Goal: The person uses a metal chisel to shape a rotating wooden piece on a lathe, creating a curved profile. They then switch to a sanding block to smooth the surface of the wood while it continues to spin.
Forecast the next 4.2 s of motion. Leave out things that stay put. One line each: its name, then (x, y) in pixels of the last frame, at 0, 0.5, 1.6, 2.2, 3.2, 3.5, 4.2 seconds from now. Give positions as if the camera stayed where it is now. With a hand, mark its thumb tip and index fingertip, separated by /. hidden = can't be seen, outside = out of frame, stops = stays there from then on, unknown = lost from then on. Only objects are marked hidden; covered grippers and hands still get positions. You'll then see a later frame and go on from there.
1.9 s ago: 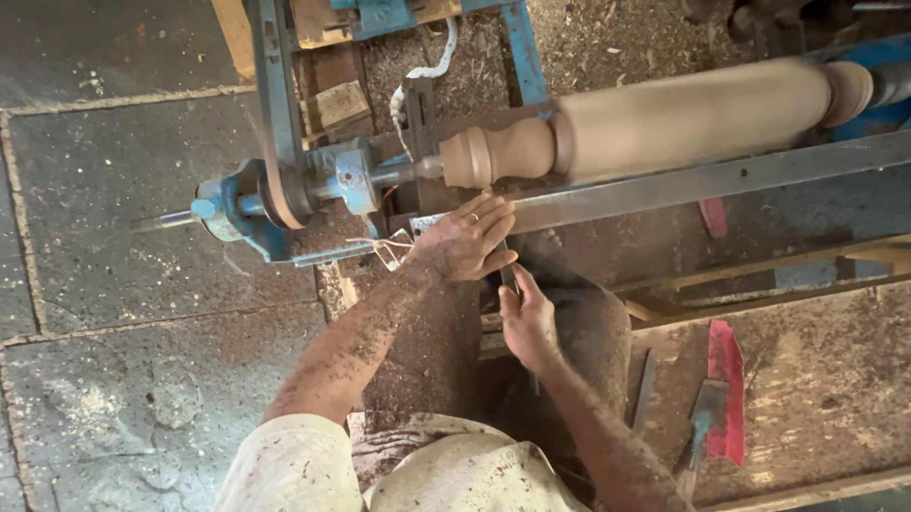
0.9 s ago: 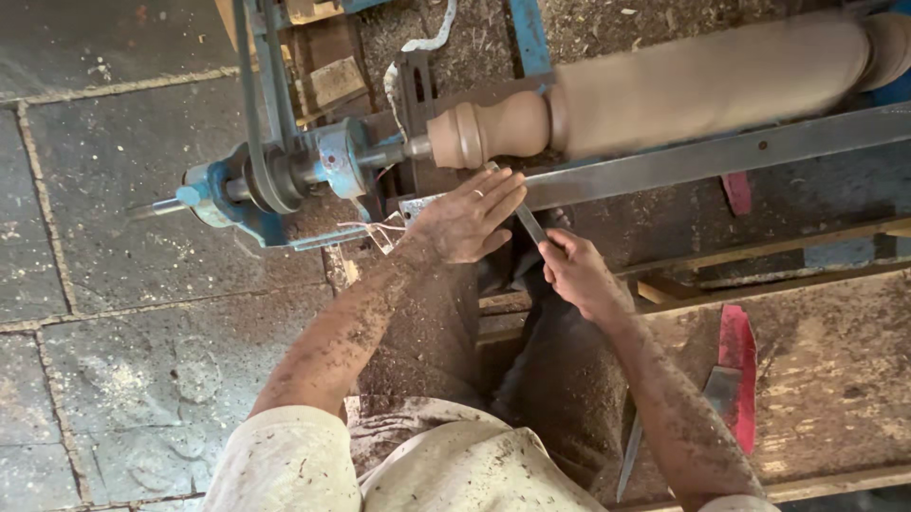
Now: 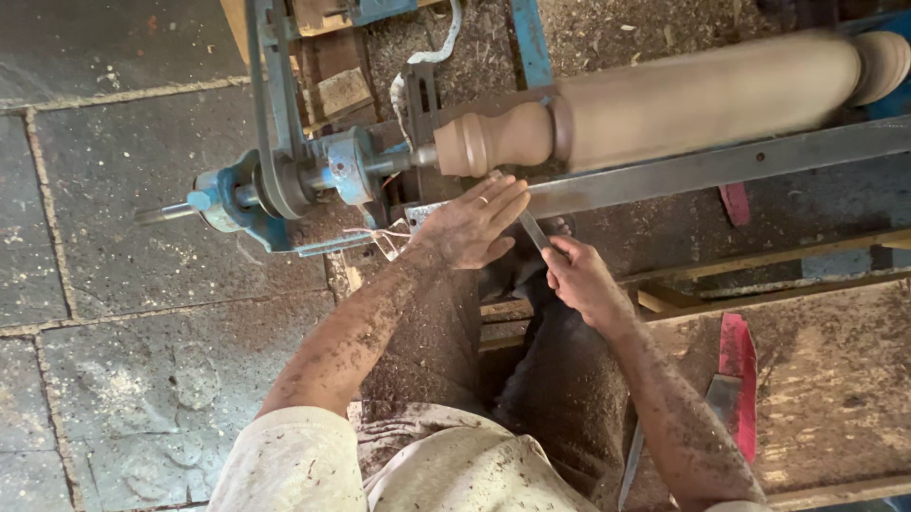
flat square-tipped metal chisel: (547, 253) (549, 250) (456, 272) (457, 268) (450, 271) (447, 271) (464, 279)
left hand: (512, 243)/(523, 190) (509, 242)/(523, 191) (463, 234)/(476, 196) (468, 233)/(476, 194) (471, 231)/(481, 196) (470, 231)/(478, 196) (461, 226)/(476, 195)
right hand: (545, 252)/(537, 248) (545, 249)/(537, 249) (452, 271)/(466, 237) (450, 269)/(466, 239) (449, 260)/(467, 234) (444, 259)/(466, 235) (462, 262)/(469, 236)

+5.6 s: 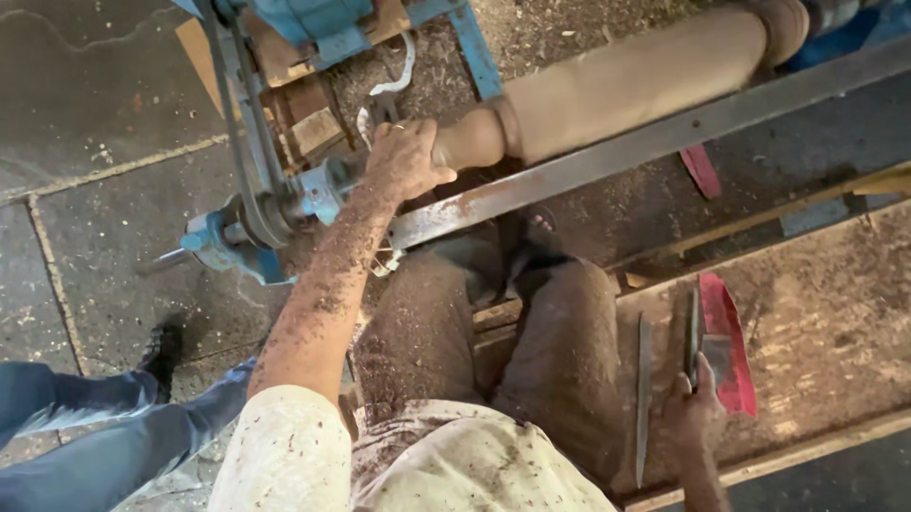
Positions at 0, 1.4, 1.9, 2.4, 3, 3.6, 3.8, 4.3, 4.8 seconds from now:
flat square-tipped metal chisel: (693, 346) (637, 398) stops
long round-tipped metal chisel: (642, 398) (562, 285) (493, 280) (492, 277) (491, 275) (490, 277) (488, 281) (485, 281) (475, 285)
left hand: (450, 177)/(433, 131) (438, 281)/(427, 252) (449, 247)/(470, 220) (454, 247)/(467, 215) (452, 245)/(464, 214) (446, 239)/(463, 213) (450, 240)/(464, 213) stops
right hand: (682, 372)/(701, 351) (565, 342)/(562, 330) (508, 314)/(504, 288) (508, 311)/(506, 281) (504, 310)/(504, 280) (500, 307)/(502, 278) (498, 308)/(499, 279) (494, 309)/(495, 281) (479, 315)/(481, 288)

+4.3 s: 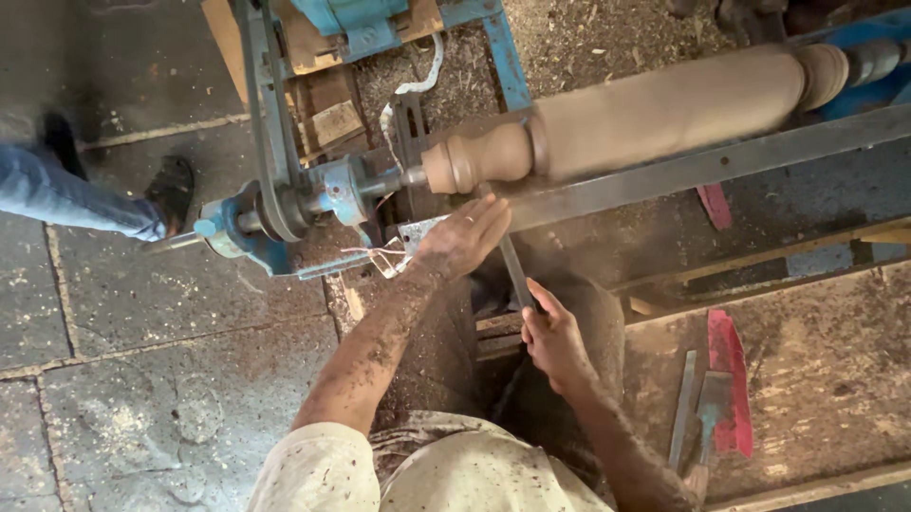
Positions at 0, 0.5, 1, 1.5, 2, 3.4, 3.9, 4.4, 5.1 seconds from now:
long round-tipped metal chisel: (518, 282) (508, 284) (500, 282) (511, 282) (520, 283) (539, 275) (548, 265) (555, 261) (533, 276)
left hand: (490, 235)/(503, 211) (491, 235)/(502, 209) (490, 238)/(512, 209) (501, 236)/(519, 211) (501, 234)/(515, 209) (507, 235)/(508, 204) (512, 239)/(509, 204) (514, 235)/(508, 201) (503, 249)/(500, 218)
right hand: (525, 310)/(526, 282) (510, 314)/(511, 288) (493, 316)/(502, 289) (506, 319)/(514, 290) (521, 317)/(526, 286) (549, 301)/(545, 272) (566, 292)/(557, 262) (573, 284)/(563, 256) (554, 311)/(550, 278)

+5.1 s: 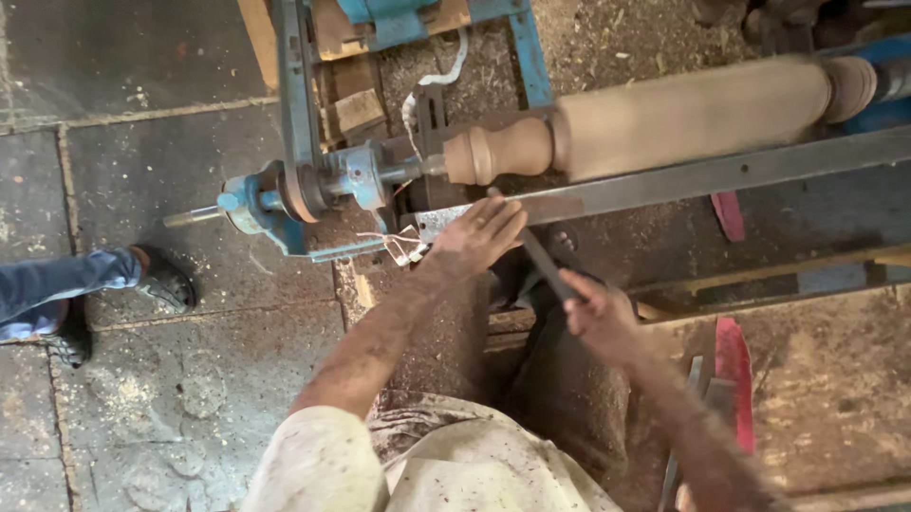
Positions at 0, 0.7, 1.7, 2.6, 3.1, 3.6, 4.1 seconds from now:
long round-tipped metal chisel: (549, 270) (501, 281) (506, 275) (516, 271) (494, 282) (496, 276) (498, 272)
left hand: (522, 240)/(522, 209) (478, 231)/(496, 205) (486, 229)/(491, 200) (489, 230)/(486, 195) (483, 227)/(495, 203) (483, 231)/(492, 202) (484, 224)/(487, 199)
right hand: (569, 307)/(566, 273) (499, 314)/(509, 286) (509, 308)/(514, 281) (526, 295)/(526, 267) (490, 315)/(499, 287) (495, 311)/(504, 284) (500, 308)/(506, 281)

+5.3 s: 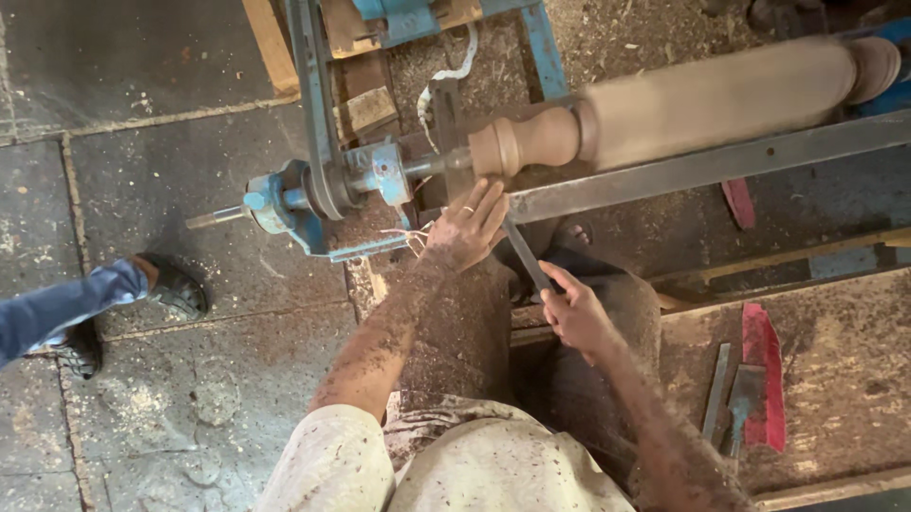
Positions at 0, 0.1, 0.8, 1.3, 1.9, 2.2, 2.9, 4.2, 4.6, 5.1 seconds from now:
long round-tipped metal chisel: (531, 265) (532, 264) (519, 271) (526, 265) (517, 274) (502, 283) (508, 277) (524, 270) (526, 265) (673, 356)
left hand: (502, 232)/(503, 196) (501, 233)/(502, 195) (504, 227)/(501, 195) (502, 231)/(501, 195) (508, 233)/(505, 200) (508, 236)/(506, 201) (503, 231)/(502, 196) (496, 233)/(499, 197) (496, 238)/(496, 198) (586, 249)/(562, 195)
right hand: (542, 294)/(538, 267) (545, 293)/(541, 266) (522, 303)/(525, 276) (535, 298)/(535, 270) (519, 311)/(523, 280) (499, 320)/(509, 290) (505, 312)/(512, 284) (531, 301)/(529, 272) (539, 296)/(535, 265) (676, 412)/(689, 386)

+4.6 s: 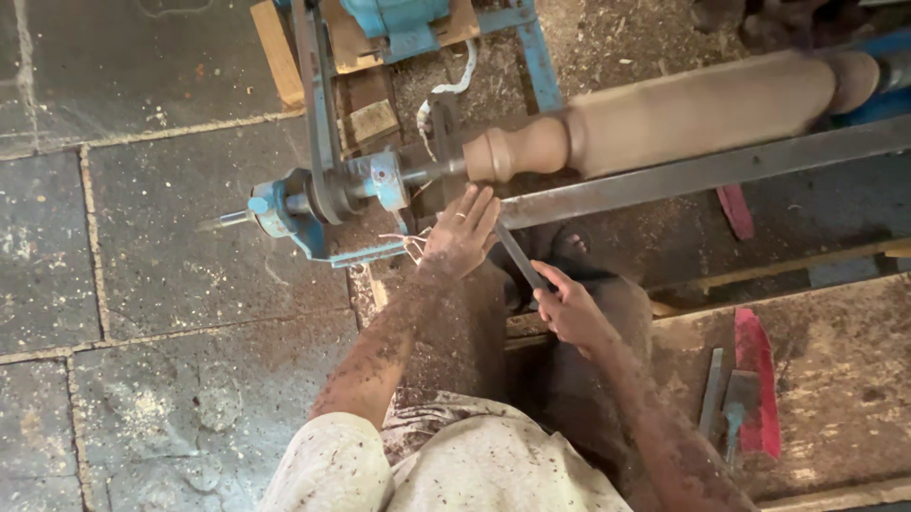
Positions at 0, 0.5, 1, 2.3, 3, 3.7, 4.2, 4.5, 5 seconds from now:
long round-tipped metal chisel: (524, 266) (672, 358) (662, 377) stops
red sandpaper strip: (759, 380) (759, 380) (759, 380) (494, 252) (484, 187) (475, 185) stops
left hand: (494, 238)/(494, 199) (582, 249)/(558, 196) (456, 291)/(453, 298) (478, 220)/(464, 197) (464, 159)/(461, 141) (465, 163)/(465, 135) (463, 162)/(467, 133) (465, 165)/(471, 134) (468, 156)/(470, 131)
right hand: (536, 295)/(532, 265) (674, 413)/(686, 387) (743, 456)/(738, 438) (484, 253)/(482, 250) (466, 166)/(478, 177) (460, 164)/(467, 175) stops

